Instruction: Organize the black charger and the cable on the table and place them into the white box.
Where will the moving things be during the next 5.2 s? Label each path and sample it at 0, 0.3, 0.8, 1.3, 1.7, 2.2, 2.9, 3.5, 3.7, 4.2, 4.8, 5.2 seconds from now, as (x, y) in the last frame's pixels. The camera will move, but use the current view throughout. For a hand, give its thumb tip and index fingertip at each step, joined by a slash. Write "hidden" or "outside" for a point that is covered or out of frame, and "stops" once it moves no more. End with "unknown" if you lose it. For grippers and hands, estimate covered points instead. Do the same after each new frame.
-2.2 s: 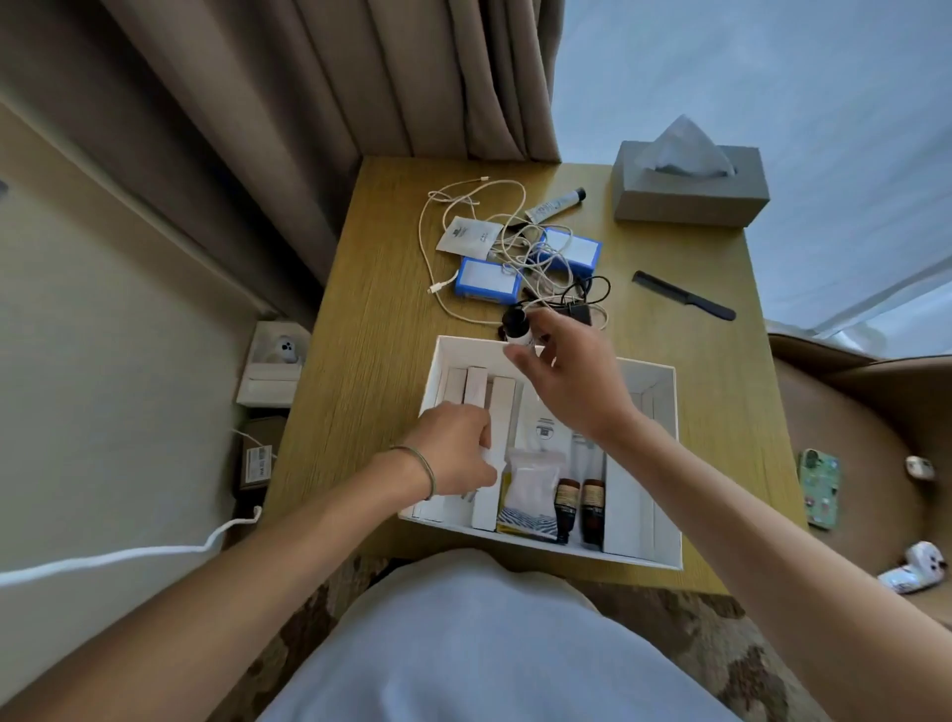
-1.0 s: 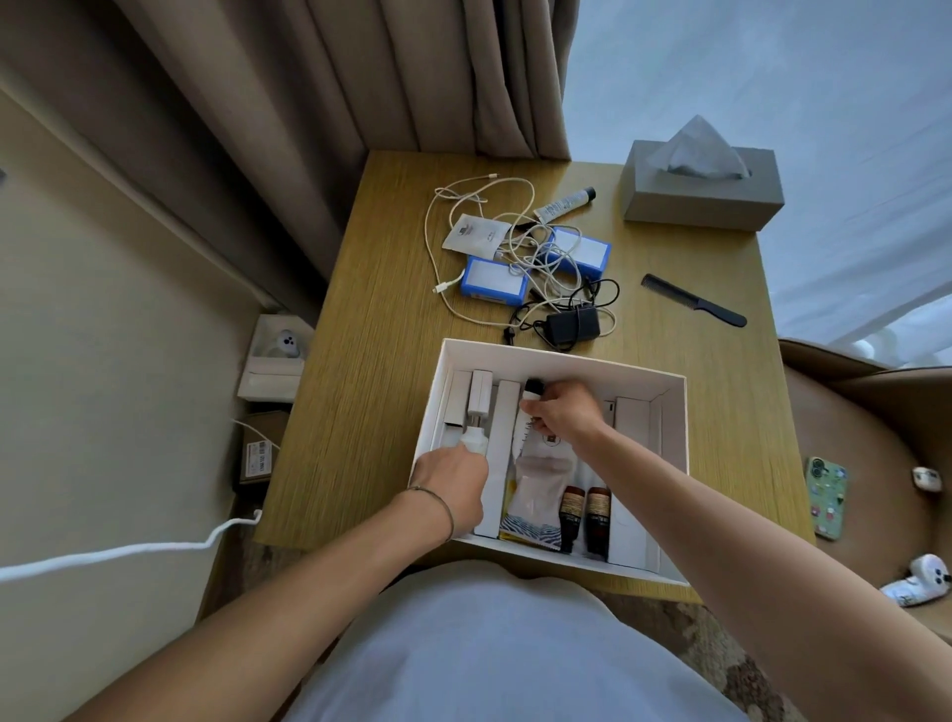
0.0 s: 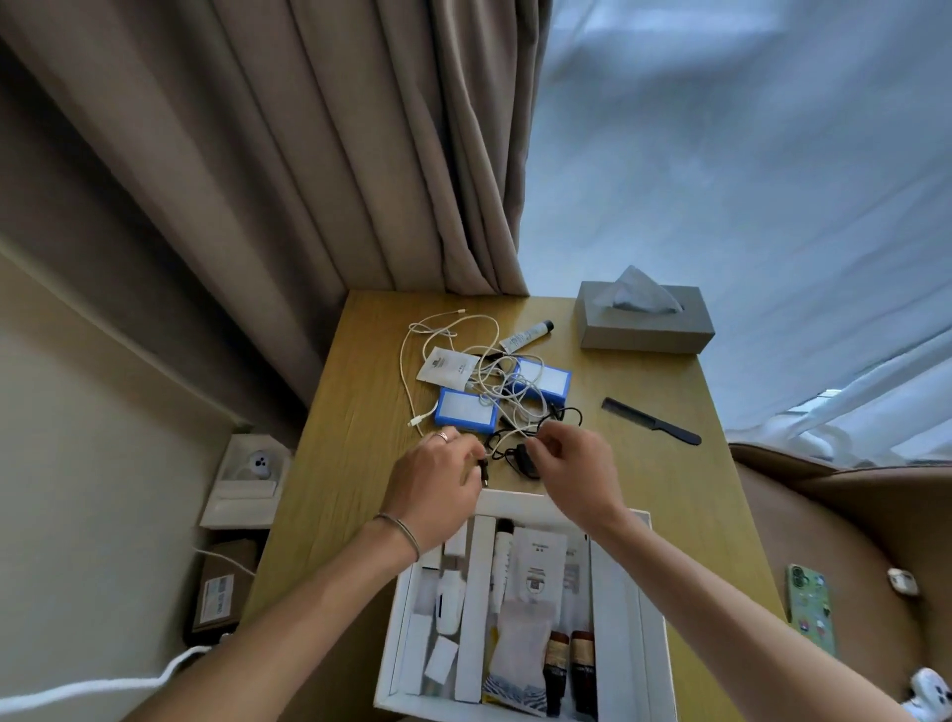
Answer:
black charger with cord: (527, 460) (527, 460) (526, 453) (533, 424) (538, 407) (500, 399) (513, 399) (464, 406) (462, 400) (497, 400) (534, 444) (514, 437)
left hand: (475, 461)/(484, 453) (459, 427)/(468, 421) (447, 416)/(455, 407) (471, 408)/(480, 404) (554, 431)/(551, 382) (504, 418)/(504, 401) (509, 402)/(537, 399) (473, 388)/(489, 395) (464, 372)/(482, 387) (488, 372)/(511, 383) (514, 414)/(505, 442) (500, 431)/(491, 438)
right hand: (530, 442)/(534, 462) (530, 393)/(529, 406) (546, 464)/(516, 435) (526, 427)/(519, 417) (535, 370)/(519, 393) (544, 421)/(535, 423) (536, 481)/(507, 437) (579, 429)/(584, 452) (605, 417)/(600, 438) (538, 454)/(522, 393) (521, 418)/(521, 435) (537, 365)/(549, 401)

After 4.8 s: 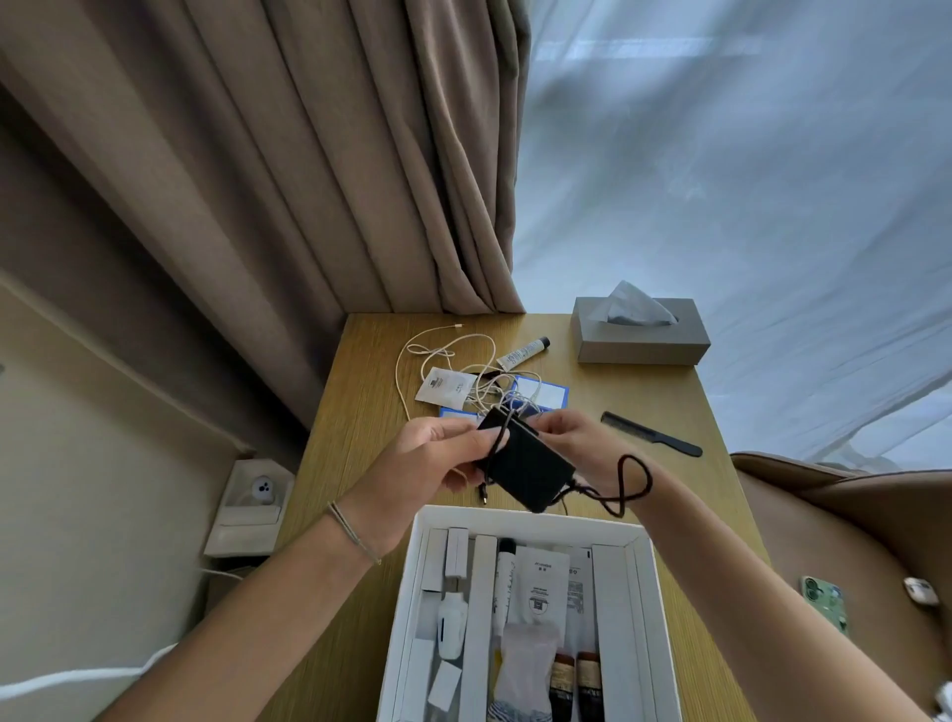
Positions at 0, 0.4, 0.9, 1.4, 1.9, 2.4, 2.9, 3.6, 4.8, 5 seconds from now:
black charger with cord: (524, 463) (503, 458) (507, 433) (523, 508) (519, 439) (541, 568) (539, 544) (546, 549) (559, 586) (565, 587)
left hand: (503, 434)/(497, 462) (492, 451)/(483, 458) (479, 431)/(490, 432) (510, 497)/(500, 505) (498, 435)/(506, 442) (528, 540)/(523, 548) (536, 536)/(528, 535) (543, 561)/(537, 556) (538, 581)/(546, 567) (544, 605)/(557, 576)
right hand: (515, 436)/(515, 454) (526, 385)/(538, 420) (508, 496)/(523, 523) (522, 423)/(547, 456) (517, 505)/(527, 554) (540, 480)/(559, 505) (563, 484)/(565, 520) (563, 551)/(536, 571) (563, 579)/(568, 590) (574, 574)/(567, 583)

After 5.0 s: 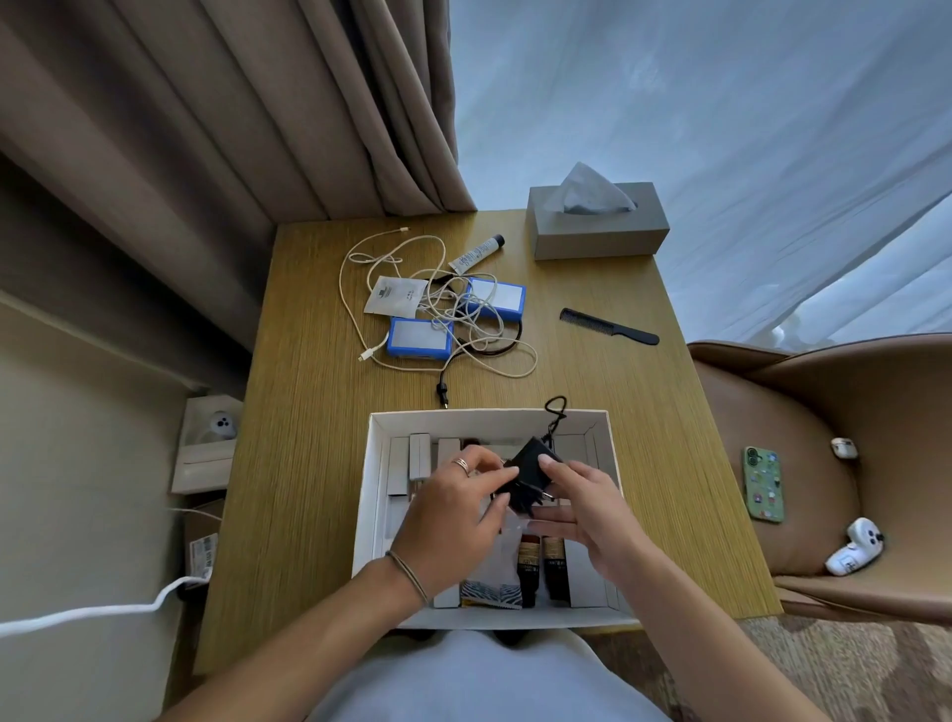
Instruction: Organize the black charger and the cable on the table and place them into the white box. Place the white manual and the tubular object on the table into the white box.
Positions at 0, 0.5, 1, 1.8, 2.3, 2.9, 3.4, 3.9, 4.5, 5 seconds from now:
flat white printed packet: (396, 296) (396, 296) (396, 296) (396, 296) (396, 296) (409, 296) (378, 264) (374, 279) (410, 301) (403, 390)
white printed tube with black cap: (476, 253) (476, 253) (476, 253) (476, 253) (476, 253) (476, 253) (465, 258) (463, 238) (476, 234) (496, 380)
left hand: (506, 491)/(517, 464) (467, 486)/(487, 478) (453, 482)/(472, 479) (422, 365)/(433, 352) (392, 310)/(404, 298) (401, 310)/(412, 264) (386, 277)/(378, 271) (372, 266)/(379, 266) (412, 286)/(421, 288) (405, 365)/(414, 365)
right hand: (535, 460)/(529, 470) (525, 495)/(532, 482) (530, 470)/(552, 466) (502, 347)/(497, 355) (485, 288)/(480, 297) (480, 244)/(476, 255) (469, 265)/(475, 248) (467, 245)/(478, 246) (477, 239)/(479, 260) (490, 364)/(485, 384)

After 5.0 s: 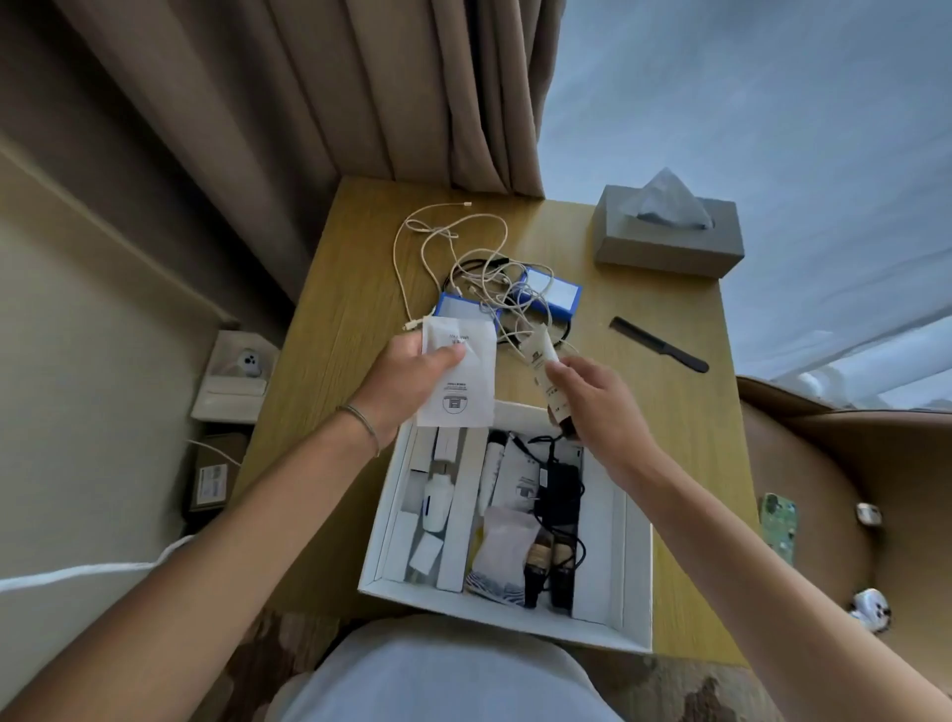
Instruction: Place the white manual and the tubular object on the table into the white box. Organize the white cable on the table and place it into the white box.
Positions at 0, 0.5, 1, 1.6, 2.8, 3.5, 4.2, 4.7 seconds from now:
flat white printed packet: (457, 372) (413, 440) (434, 471) (520, 537) (532, 551) stops
white printed tube with black cap: (549, 380) (508, 478) (502, 478) (505, 465) stops
thick white cable: (473, 275) (473, 275) (473, 275) (473, 275) (473, 275) (479, 272) (382, 220) (393, 217)
left hand: (461, 346)/(469, 348) (417, 406)/(423, 407) (441, 443)/(444, 445) (514, 525)/(519, 483) (466, 357)/(481, 353) (439, 312)/(425, 324) (257, 202)/(246, 187) (448, 261)/(459, 284)
right hand: (547, 363)/(536, 381) (509, 484)/(512, 491) (521, 471)/(515, 482) (581, 483)/(563, 465) (563, 355)/(542, 350) (504, 333)/(482, 322) (492, 312)/(501, 327) (465, 306)/(459, 334)

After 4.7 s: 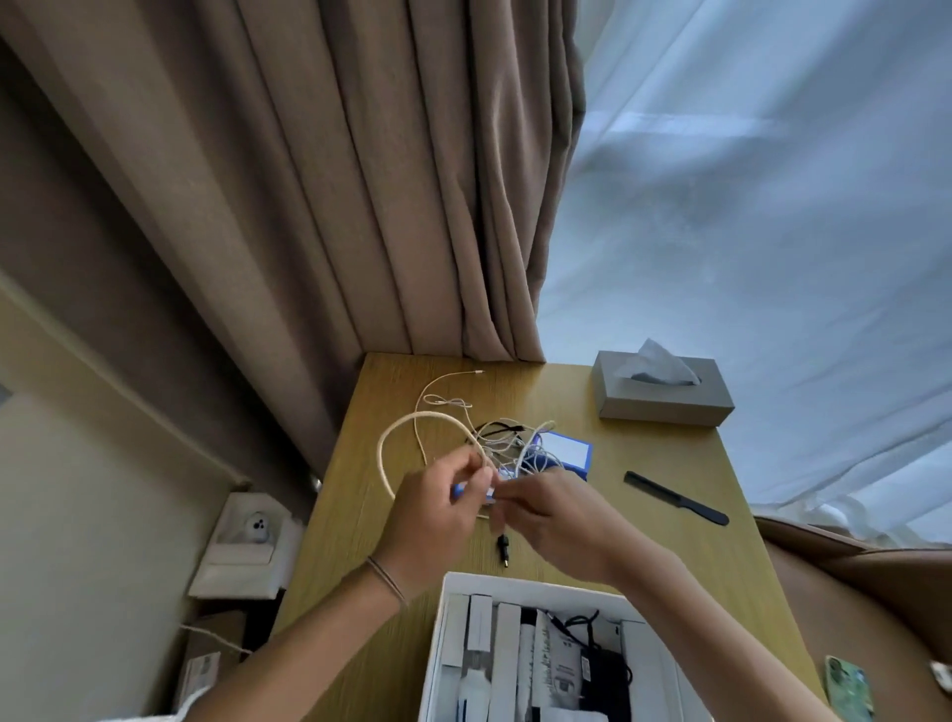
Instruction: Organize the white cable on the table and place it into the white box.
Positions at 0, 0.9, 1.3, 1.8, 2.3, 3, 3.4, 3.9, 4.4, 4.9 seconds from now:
thick white cable: (431, 418) (393, 351) (456, 522) (512, 576) (557, 656) (595, 662) (597, 663) (587, 678) (574, 683) (575, 677)
left hand: (486, 465)/(497, 486) (375, 430)/(401, 443) (504, 497)/(510, 531) (520, 518)/(518, 554) (562, 593)/(566, 608) (587, 696)/(592, 596) (554, 663)/(554, 609) (538, 665)/(557, 666) (530, 666)/(533, 656) (532, 614)/(539, 611)
right hand: (503, 502)/(498, 529) (542, 479)/(550, 511) (517, 513)/(536, 540) (552, 555)/(542, 561) (567, 573)/(558, 593) (599, 587)/(595, 599) (595, 601)/(592, 622) (606, 625)/(597, 634) (605, 625)/(611, 638) (603, 572)/(595, 577)

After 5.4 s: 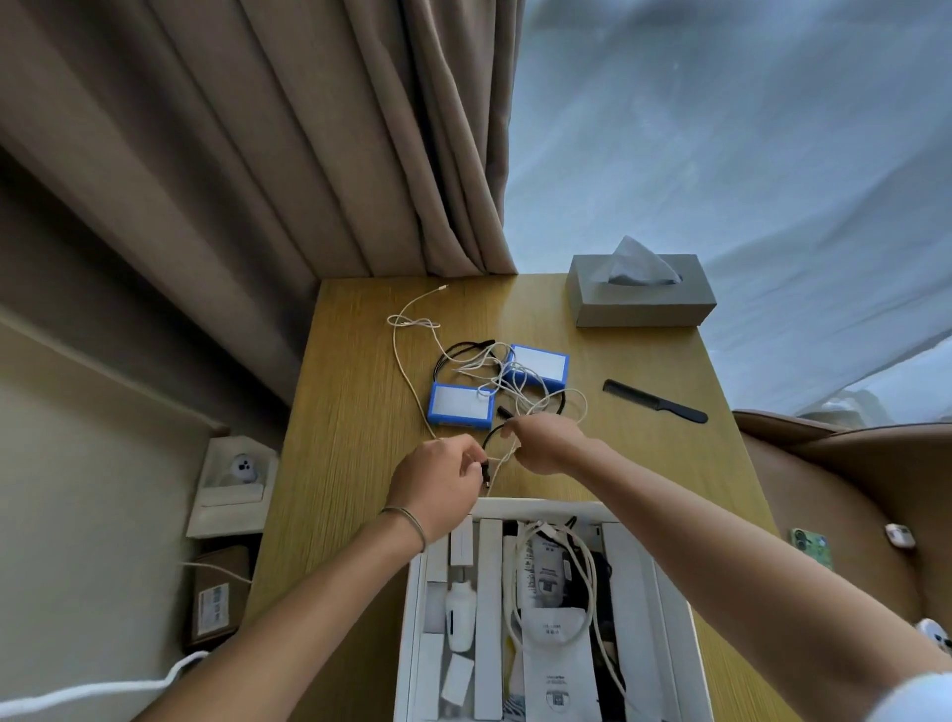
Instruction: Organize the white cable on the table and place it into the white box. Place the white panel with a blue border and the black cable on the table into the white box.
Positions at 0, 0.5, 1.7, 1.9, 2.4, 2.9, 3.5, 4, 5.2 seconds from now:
thin white cable: (524, 409) (535, 452) (477, 378) (452, 368) (426, 457) (564, 555) (573, 590) (563, 586) (533, 568)
left hand: (474, 456)/(485, 458) (461, 454)/(470, 446) (432, 301)/(440, 358) (383, 250)/(411, 303) (370, 319)/(396, 350) (599, 469)/(606, 465) (585, 567)/(582, 553) (609, 588)/(567, 571) (454, 443)/(460, 438)
right hand: (527, 447)/(505, 434) (514, 439)/(516, 441) (528, 402)/(514, 423) (490, 398)/(451, 419) (600, 404)/(579, 425) (567, 466)/(561, 477) (631, 539)/(617, 538) (639, 564)/(620, 565) (495, 406)/(480, 394)

